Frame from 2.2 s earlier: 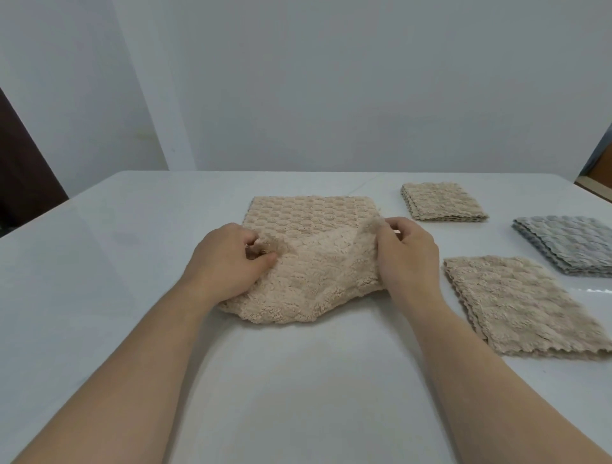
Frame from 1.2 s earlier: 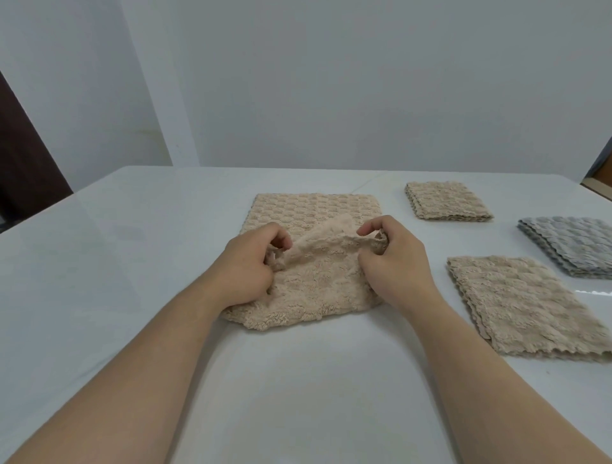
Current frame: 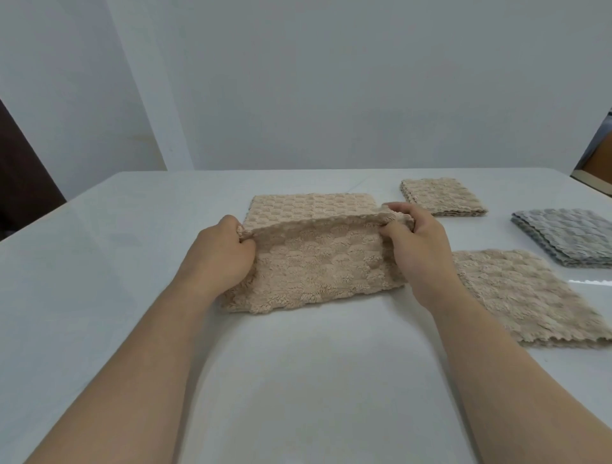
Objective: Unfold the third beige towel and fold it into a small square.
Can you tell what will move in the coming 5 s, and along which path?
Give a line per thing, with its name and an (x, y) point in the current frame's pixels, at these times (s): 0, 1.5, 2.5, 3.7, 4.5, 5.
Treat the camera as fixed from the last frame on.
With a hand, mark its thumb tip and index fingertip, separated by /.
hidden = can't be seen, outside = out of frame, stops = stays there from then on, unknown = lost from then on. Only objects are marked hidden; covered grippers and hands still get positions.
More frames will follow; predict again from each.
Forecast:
beige textured towel: (318, 262) (317, 263) (318, 238) (316, 217) (329, 366) (327, 345)
left hand: (244, 237)/(242, 240) (264, 220)/(262, 226) (238, 207)/(242, 193) (205, 200)/(199, 198) (241, 424)/(233, 399) (320, 342)/(304, 297)
right hand: (387, 226)/(384, 202) (384, 242)/(365, 228) (408, 195)/(404, 208) (434, 184)/(435, 189) (449, 418)/(453, 405) (346, 333)/(359, 293)

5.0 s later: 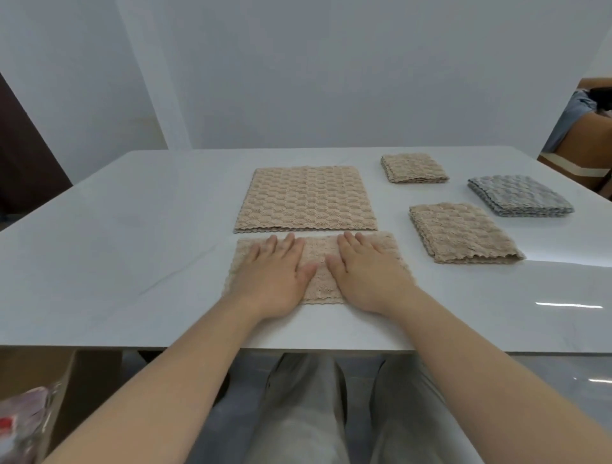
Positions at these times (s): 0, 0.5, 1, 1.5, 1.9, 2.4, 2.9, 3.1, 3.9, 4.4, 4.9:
beige textured towel: (318, 267) (327, 270) (333, 266) (355, 257) (373, 280) (324, 274) (317, 263) (315, 265) (319, 266) (306, 224) (297, 242)
left hand: (313, 261)/(301, 236) (279, 235)/(267, 245) (349, 276)/(323, 233) (383, 282)/(341, 234) (396, 253)/(355, 230) (345, 214)/(343, 216) (296, 241)/(290, 234) (286, 245)/(284, 237) (298, 224)/(295, 217) (289, 187)/(298, 159) (286, 194)/(288, 164)
right hand: (331, 256)/(342, 233) (387, 233)/(388, 245) (375, 241)/(389, 245) (385, 211)/(398, 211) (391, 217)/(404, 200) (355, 265)/(360, 230) (309, 298)/(284, 282) (306, 306)/(286, 294) (334, 225)/(333, 206) (333, 222)/(341, 205) (325, 215)/(340, 240)

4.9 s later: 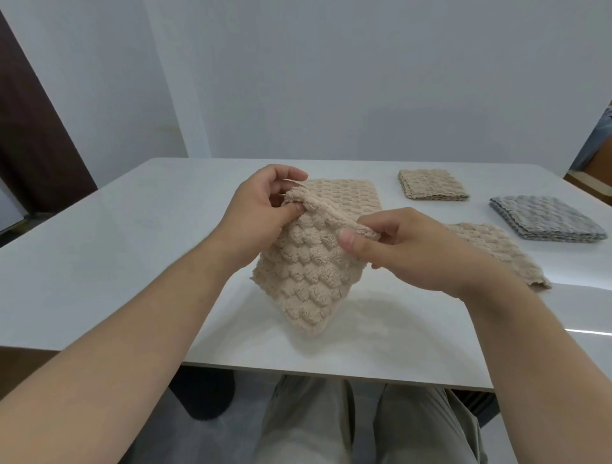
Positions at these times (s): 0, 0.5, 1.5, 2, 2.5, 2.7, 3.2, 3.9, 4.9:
beige textured towel: (310, 260) (308, 270) (319, 253) (335, 241) (331, 190) (336, 192) (336, 202) (306, 201) (237, 192)
left hand: (301, 210)/(304, 179) (310, 219)/(309, 212) (310, 210)/(289, 200) (325, 201)/(335, 199) (307, 172)/(320, 172) (315, 175)/(325, 181) (307, 182)/(314, 184) (288, 190)/(289, 190) (217, 174)/(230, 169)
right hand: (340, 236)/(355, 262) (319, 245)/(366, 262) (357, 218)/(371, 219) (361, 218)/(365, 234) (356, 215)/(356, 213) (358, 216)/(350, 225) (372, 227)/(360, 220) (348, 228)/(346, 223) (265, 182)/(260, 179)

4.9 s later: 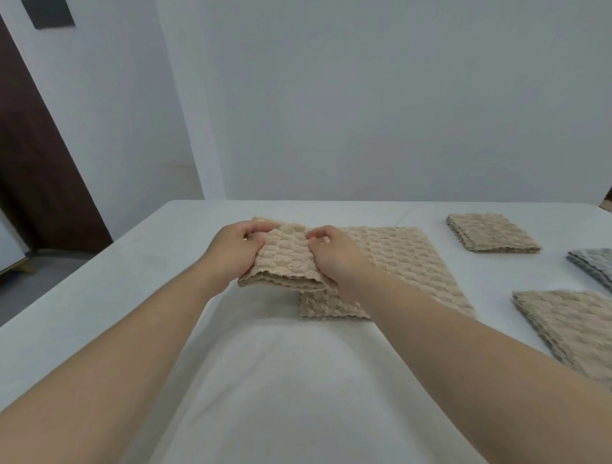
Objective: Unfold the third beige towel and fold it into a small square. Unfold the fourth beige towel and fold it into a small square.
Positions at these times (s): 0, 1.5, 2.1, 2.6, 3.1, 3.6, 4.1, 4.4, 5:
beige textured towel: (285, 256) (255, 219) (246, 220) stops
beige textured towel: (387, 265) (387, 265) (387, 265) (387, 265) (384, 273) (384, 261) (387, 267) (405, 273) (379, 271)
left hand: (262, 235)/(275, 228) (235, 208)/(237, 195) (332, 278)/(338, 262) (376, 294)/(370, 287) (391, 317)/(382, 292) (402, 322)/(377, 265) (368, 275)/(363, 260) (405, 315)/(381, 265) (335, 262)/(336, 249)
right hand: (318, 243)/(309, 238) (278, 211)/(278, 208) (400, 259)/(398, 243) (453, 276)/(456, 287) (442, 257)/(441, 255) (434, 286)/(419, 240) (412, 271)/(422, 269) (434, 255)/(436, 259) (406, 303)/(409, 275)

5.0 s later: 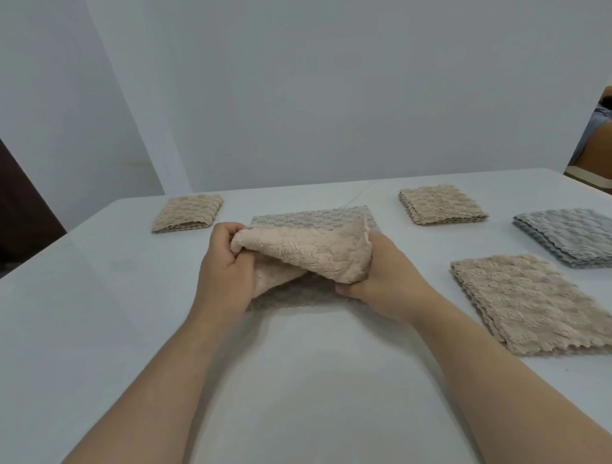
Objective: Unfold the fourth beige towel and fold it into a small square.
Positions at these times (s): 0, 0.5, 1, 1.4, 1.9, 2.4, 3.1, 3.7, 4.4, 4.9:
beige textured towel: (304, 253) (310, 279) (329, 310) (326, 309) (322, 306) (324, 300) (329, 317) (330, 326) (328, 330) (329, 316)
left hand: (254, 247)/(252, 233) (265, 246)/(272, 222) (275, 254)/(268, 251) (246, 256)/(249, 236) (234, 244)/(244, 230) (246, 245)/(253, 237) (231, 340)/(239, 336) (228, 371)/(240, 372) (262, 357)/(256, 358) (319, 308)/(304, 278)
right hand: (334, 285)/(336, 254) (356, 229)/(350, 225) (363, 258)/(373, 252) (381, 230)/(380, 241) (373, 237)/(378, 235) (404, 249)/(380, 230) (440, 304)/(413, 301) (444, 339)/(427, 341) (430, 323)/(425, 334) (340, 300)/(350, 271)

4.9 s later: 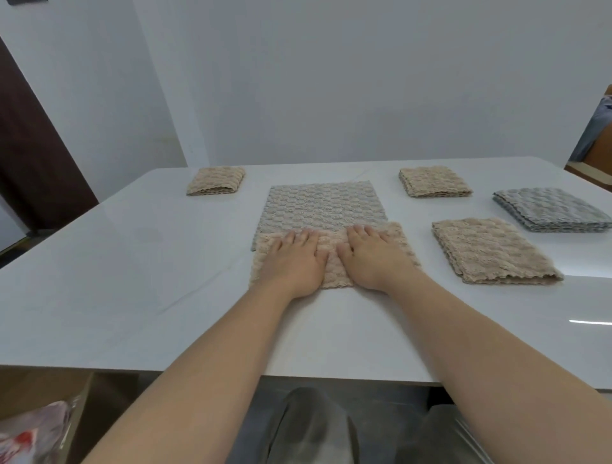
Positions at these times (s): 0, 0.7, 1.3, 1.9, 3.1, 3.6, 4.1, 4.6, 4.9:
beige textured towel: (332, 256) (332, 262) (324, 237) (310, 234) (319, 240) (295, 228) (300, 246) (306, 240) (309, 236)
left hand: (325, 248)/(314, 229) (283, 238)/(279, 237) (273, 197)/(265, 199) (299, 190)/(291, 184) (310, 200)/(311, 185) (269, 177)/(277, 169) (291, 194)/(301, 190) (285, 190)/(294, 186) (280, 186)/(284, 181)
right hand: (341, 243)/(351, 226) (384, 228)/(379, 232) (376, 200)/(374, 186) (326, 224)/(313, 208) (316, 209)/(330, 203) (312, 221)/(324, 224) (322, 210)/(313, 219) (326, 201)/(336, 223) (334, 195)/(350, 217)

